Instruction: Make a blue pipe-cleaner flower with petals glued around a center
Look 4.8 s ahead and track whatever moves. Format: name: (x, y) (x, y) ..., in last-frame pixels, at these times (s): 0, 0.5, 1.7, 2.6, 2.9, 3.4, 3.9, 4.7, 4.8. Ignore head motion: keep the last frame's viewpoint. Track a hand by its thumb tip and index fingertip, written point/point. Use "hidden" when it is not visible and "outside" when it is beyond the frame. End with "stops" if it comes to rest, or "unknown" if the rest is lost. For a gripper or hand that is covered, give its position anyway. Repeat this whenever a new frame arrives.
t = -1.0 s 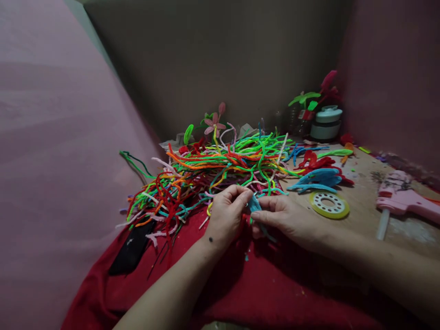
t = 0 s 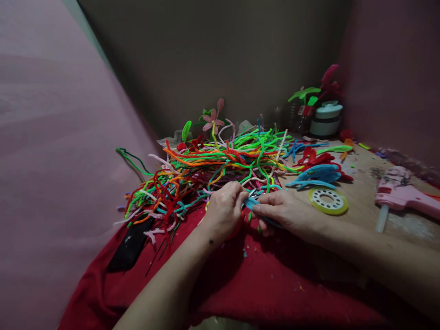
light blue pipe-cleaner petal: (252, 204) (255, 202) (266, 187) (261, 191) (260, 193) (259, 194) (264, 189) stops
left hand: (246, 194)/(245, 202) (254, 192)/(250, 199) (262, 209)/(272, 205) (260, 209)/(264, 209) (263, 209)/(262, 211) (273, 221)/(272, 220) (262, 202)/(254, 202) (268, 207)/(260, 200) (269, 207)/(259, 199)
right hand: (250, 210)/(261, 225) (251, 210)/(255, 223) (262, 187)/(265, 189) (261, 199)/(269, 203) (260, 200)/(268, 206) (260, 203)/(264, 208) (260, 195)/(264, 199) stops

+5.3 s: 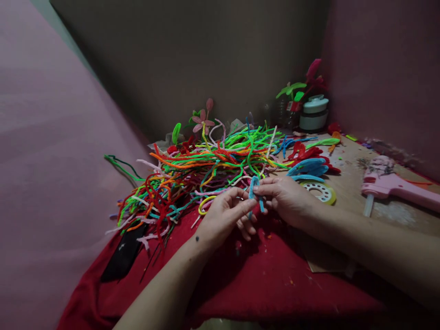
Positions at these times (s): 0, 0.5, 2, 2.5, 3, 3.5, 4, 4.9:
light blue pipe-cleaner petal: (255, 188) (256, 197) (247, 187) (246, 186) (247, 184) (247, 187) (257, 200) (249, 188)
left hand: (258, 202)/(252, 202) (258, 204)/(254, 212) (243, 193)/(242, 199) (246, 195)/(245, 202) (248, 196)/(247, 202) (248, 195)/(246, 201) (258, 205)/(250, 211) (251, 199)/(245, 209)
right hand: (252, 192)/(256, 194) (249, 186)/(248, 186) (243, 202)/(249, 205) (249, 184)/(253, 190) (248, 191)/(255, 196) (245, 194)/(252, 197) (249, 183)/(253, 191) (249, 180)/(249, 190)

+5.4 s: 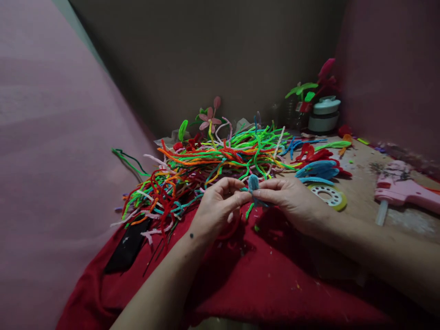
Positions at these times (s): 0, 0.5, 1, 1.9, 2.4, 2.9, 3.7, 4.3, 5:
light blue pipe-cleaner petal: (254, 185) (247, 196) (248, 201) (250, 201) (251, 204) (249, 201) (251, 195) (253, 193) (250, 205)
left hand: (254, 194)/(247, 192) (251, 192)/(247, 197) (247, 191)/(243, 195) (252, 191)/(247, 202) (251, 194)/(245, 205) (249, 190)/(242, 202) (250, 192)/(247, 200) (256, 196)/(249, 198) (254, 199)/(249, 204)
right hand: (252, 196)/(253, 203) (250, 205)/(262, 221) (252, 212)/(259, 226) (255, 206)/(260, 217) (255, 205)/(258, 216) (248, 212)/(256, 220) (251, 208)/(262, 214) (250, 208)/(260, 215) (248, 215)/(254, 225)

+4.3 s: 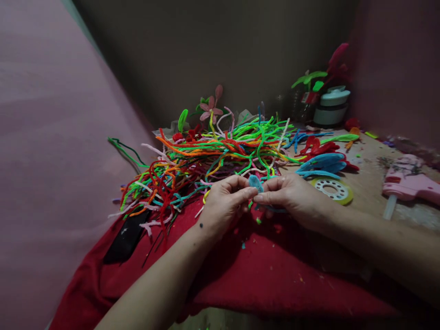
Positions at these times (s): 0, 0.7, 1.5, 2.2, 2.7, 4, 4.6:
light blue pipe-cleaner petal: (256, 185) (253, 197) (261, 178) (262, 176) (256, 184) (253, 188) (255, 188)
left hand: (259, 188)/(252, 190) (257, 191)/(252, 197) (255, 195)/(254, 204) (271, 197)/(266, 209) (260, 189)/(253, 193) (266, 191)/(257, 194) (264, 189)/(259, 198)
right hand: (253, 201)/(263, 208) (251, 208)/(257, 218) (255, 188)/(269, 197) (257, 185)/(272, 194) (252, 198)/(257, 203) (259, 198)/(265, 208) (266, 202)/(260, 211)

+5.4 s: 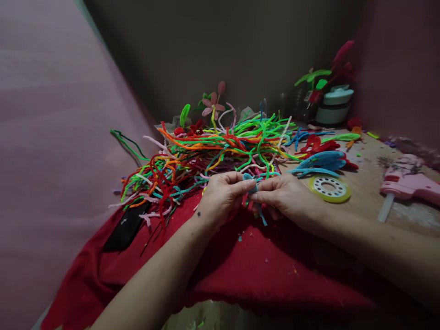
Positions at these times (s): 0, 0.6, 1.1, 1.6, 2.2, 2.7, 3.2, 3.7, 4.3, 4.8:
light blue pipe-cleaner petal: (252, 185) (254, 185) (253, 188) (253, 193) (252, 194) (250, 192) (260, 174) (263, 167) (260, 168) (266, 174)
left hand: (260, 182)/(246, 189) (259, 184)/(252, 190) (257, 192)/(252, 192) (252, 182)/(251, 188) (254, 184)/(248, 189) (251, 178)/(245, 185) (252, 188)/(249, 197) (263, 183)/(258, 185) (258, 182)/(259, 187) (255, 191)/(261, 193)
right hand: (253, 199)/(255, 209) (247, 199)/(252, 207) (249, 202)/(255, 215) (251, 205)/(258, 218) (248, 205)/(254, 216) (248, 201)/(252, 210) (254, 181)/(265, 195) (256, 176)/(255, 181) (259, 176)/(263, 181) (266, 186)/(272, 189)

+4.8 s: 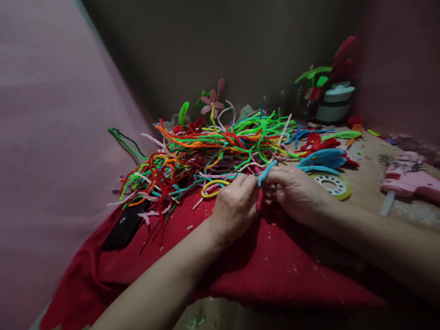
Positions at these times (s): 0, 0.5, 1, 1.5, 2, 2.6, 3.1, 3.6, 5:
left hand: (254, 189)/(260, 192) (262, 180)/(259, 188) (263, 182)/(258, 188) (256, 182)/(255, 189) (255, 184)/(256, 192) (259, 183)/(258, 191) stops
right hand: (265, 184)/(272, 187) (263, 183)/(262, 185) (260, 170)/(266, 180) (256, 175)/(261, 182) (256, 178)/(262, 188) (258, 171)/(267, 185) (261, 166)/(265, 176) (263, 160)/(268, 179) (263, 162)/(271, 174)

